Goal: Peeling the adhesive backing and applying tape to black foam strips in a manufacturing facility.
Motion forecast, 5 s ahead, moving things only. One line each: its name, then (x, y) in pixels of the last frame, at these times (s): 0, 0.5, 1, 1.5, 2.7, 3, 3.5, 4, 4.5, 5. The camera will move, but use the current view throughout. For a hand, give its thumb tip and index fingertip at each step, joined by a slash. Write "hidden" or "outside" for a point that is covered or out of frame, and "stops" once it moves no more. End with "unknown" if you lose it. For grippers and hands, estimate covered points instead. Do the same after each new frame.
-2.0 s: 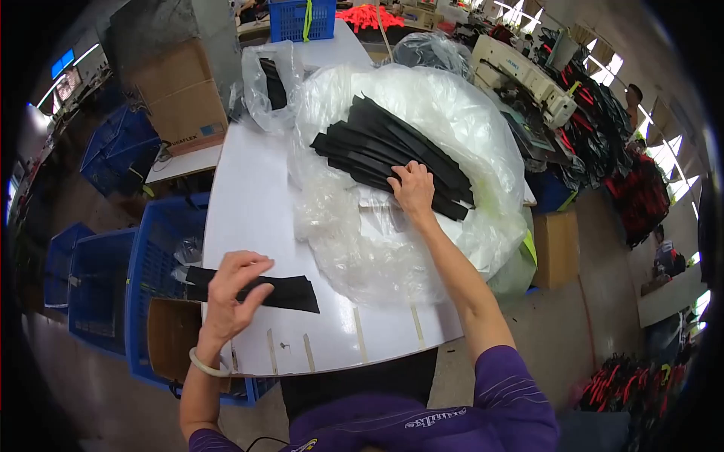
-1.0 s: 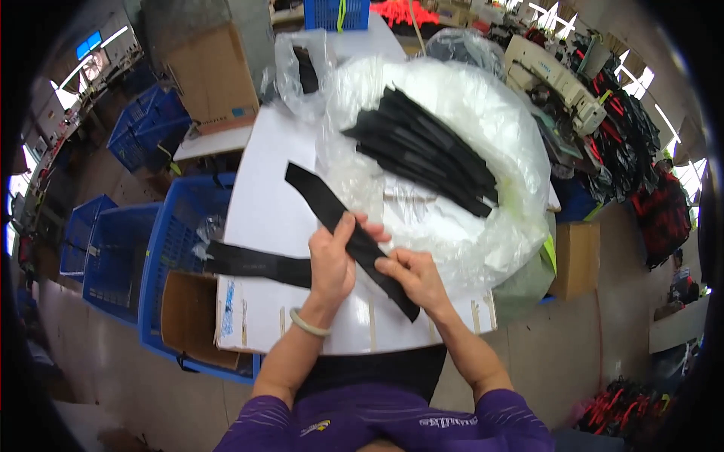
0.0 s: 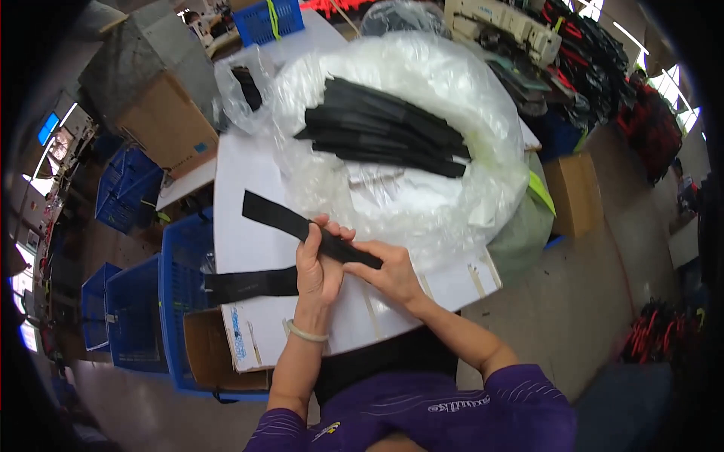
black strip with label sleeve: (328, 243) (311, 270) (343, 248) (315, 261) (305, 267) (303, 265) (305, 267) (295, 263) (301, 265) (307, 267)
small translucent white tape piece: hidden hidden (389, 205) (343, 253) (339, 282) (336, 279) (339, 283) (340, 282) (334, 283) hidden
left hand: (312, 224)/(327, 227) (291, 242)/(314, 260) (365, 238)/(365, 234) (351, 263)/(345, 244) (267, 234)/(291, 243) (263, 238)/(293, 243) (264, 239)/(301, 247) (255, 244)/(292, 246) (262, 244)/(299, 247) (275, 240)/(307, 248)
right hand: (348, 271)/(352, 245) (432, 186)/(437, 181) (392, 220)/(389, 211) (367, 272)/(374, 263) (349, 281)/(363, 280) (345, 281)/(361, 280) (346, 288)/(362, 288) (356, 298)/(364, 288) (345, 296)/(348, 289) (334, 289)/(333, 278)

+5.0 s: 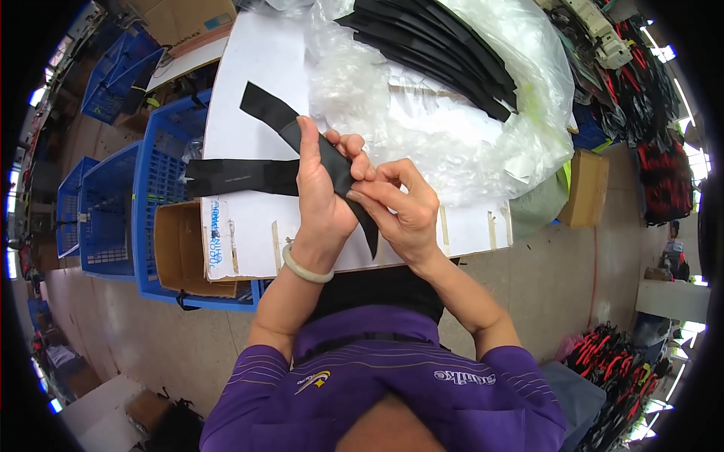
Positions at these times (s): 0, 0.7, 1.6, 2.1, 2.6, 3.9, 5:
black strip with label sleeve: (329, 162) (329, 157) (355, 161) (397, 206) (420, 228) (404, 231) (406, 233)
left hand: (294, 120)/(333, 138) (319, 121)/(346, 144) (358, 154)/(404, 139) (405, 256)/(406, 246) (406, 269)/(425, 231) (410, 272)/(439, 237) (417, 272)/(438, 235)
right hand: (357, 196)/(361, 182) (354, 230)/(356, 200) (397, 218)/(398, 210) (455, 220)/(460, 213) (449, 253)/(453, 230) (446, 257)/(450, 238) (449, 257)/(453, 236)

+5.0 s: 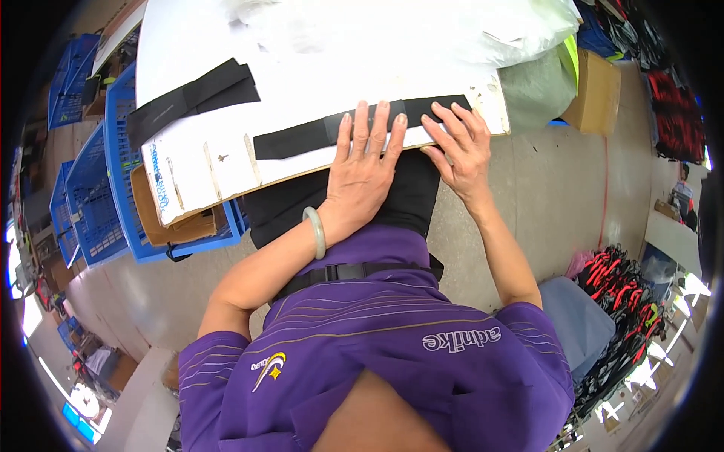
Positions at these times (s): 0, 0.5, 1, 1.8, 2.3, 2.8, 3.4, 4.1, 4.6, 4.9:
black strip with label sleeve: (364, 123) (365, 123) (364, 122) (369, 125) (364, 124) (369, 131) (191, 113) (179, 106) stops
left hand: (388, 170)/(404, 120) (390, 166)/(405, 118) (403, 157)/(407, 119) (386, 163)/(400, 123) (375, 162)/(395, 120) (388, 162)/(398, 119) (175, 139)/(174, 105) (205, 115)/(199, 67) outside outside
right hand: (425, 148)/(426, 121) (425, 149)/(426, 121) (286, 142)/(280, 125) (462, 100)/(473, 91) (457, 107)/(468, 103) (467, 114)/(484, 114) (457, 54)/(458, 56) outside outside outside

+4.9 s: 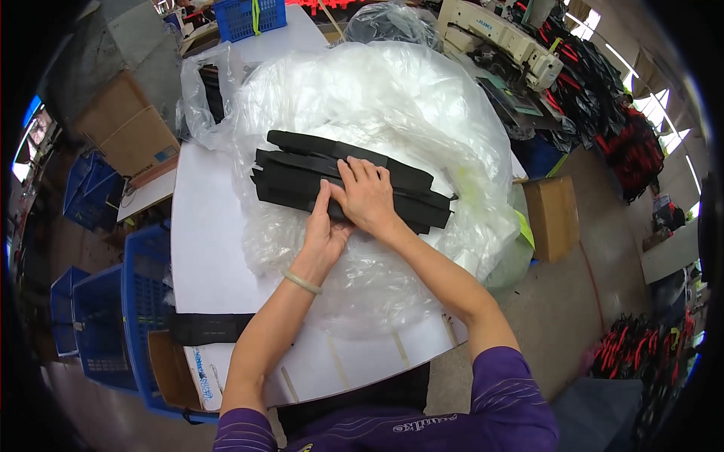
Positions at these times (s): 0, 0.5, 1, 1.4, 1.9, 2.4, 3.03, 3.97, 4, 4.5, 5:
black strip with label sleeve: hidden hidden (371, 141) (338, 206) (310, 305) (328, 327) (314, 306) (277, 321) (281, 318) (290, 291) (274, 321)
small translucent white tape piece: hidden hidden hidden hidden hidden hidden hidden hidden hidden (335, 274) (310, 317)
left hand: (324, 182)/(340, 186) (325, 172)/(344, 181) (329, 200)/(335, 210) (313, 213)/(328, 203) (306, 291)/(316, 257) (314, 306)/(330, 301) (287, 273)/(307, 284) (281, 291)/(286, 298) (284, 290)/(289, 294) (312, 279)/(315, 253) (314, 317)/(313, 305)
right hand: (335, 187)/(343, 164) (357, 152)/(359, 141) (371, 140)/(374, 135) (355, 199)/(355, 203) (340, 317)/(349, 303) (352, 340)/(359, 344) (341, 328)/(348, 312) (331, 243)/(339, 236) (330, 244)/(337, 236) (340, 266)/(338, 264) (318, 332)/(327, 321)

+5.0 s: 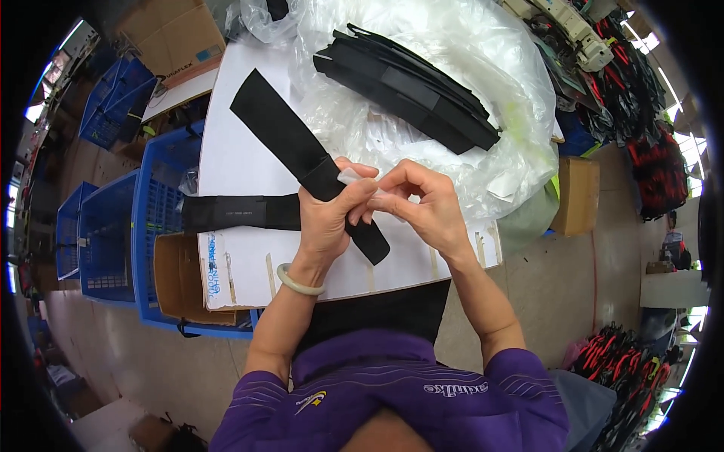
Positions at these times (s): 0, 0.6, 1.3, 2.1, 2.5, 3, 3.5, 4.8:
black strip with label sleeve: (325, 184) (319, 194) (320, 195) (312, 189) (330, 204) (361, 210) (408, 260) (396, 262)
small translucent white tape piece: (364, 185) (371, 217) (358, 218) hidden hidden hidden hidden hidden
left hand: (371, 184)/(370, 174) (287, 143)/(312, 163) (288, 150)/(317, 168) (274, 145)/(307, 162) (352, 207)/(383, 212) (370, 235)/(385, 233) (399, 292)/(411, 253) (406, 287)/(423, 257)
right hand: (370, 204)/(380, 196) (381, 220)/(392, 216) (363, 231)/(376, 225) (349, 238)/(348, 216) (388, 244)/(391, 228) (430, 229)/(436, 220) (440, 281)/(444, 255) (433, 279)/(433, 257)

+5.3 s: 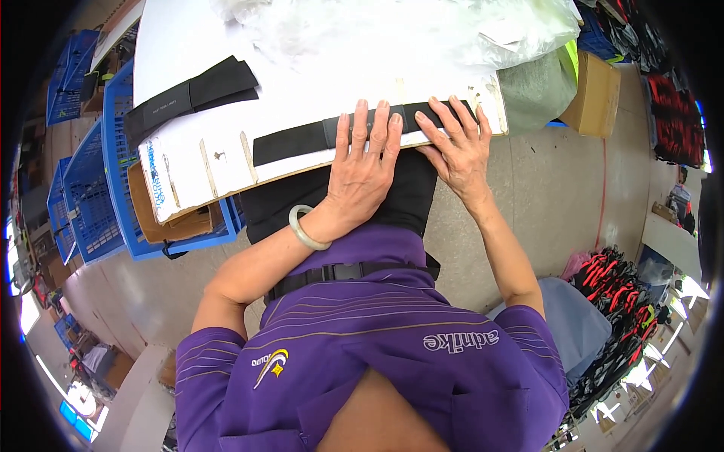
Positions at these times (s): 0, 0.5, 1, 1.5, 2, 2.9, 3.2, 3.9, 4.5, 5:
black strip with label sleeve: (362, 127) (363, 126) (361, 127) (359, 127) (361, 128) (363, 132) (355, 127) (302, 161) (226, 109) (165, 83)
right hand: (419, 149)/(416, 120) (420, 150)/(416, 122) (418, 148)/(414, 118) (349, 130)/(343, 111) (307, 140)/(307, 125) (293, 143)/(304, 136) (289, 137)/(299, 131) outside outside outside

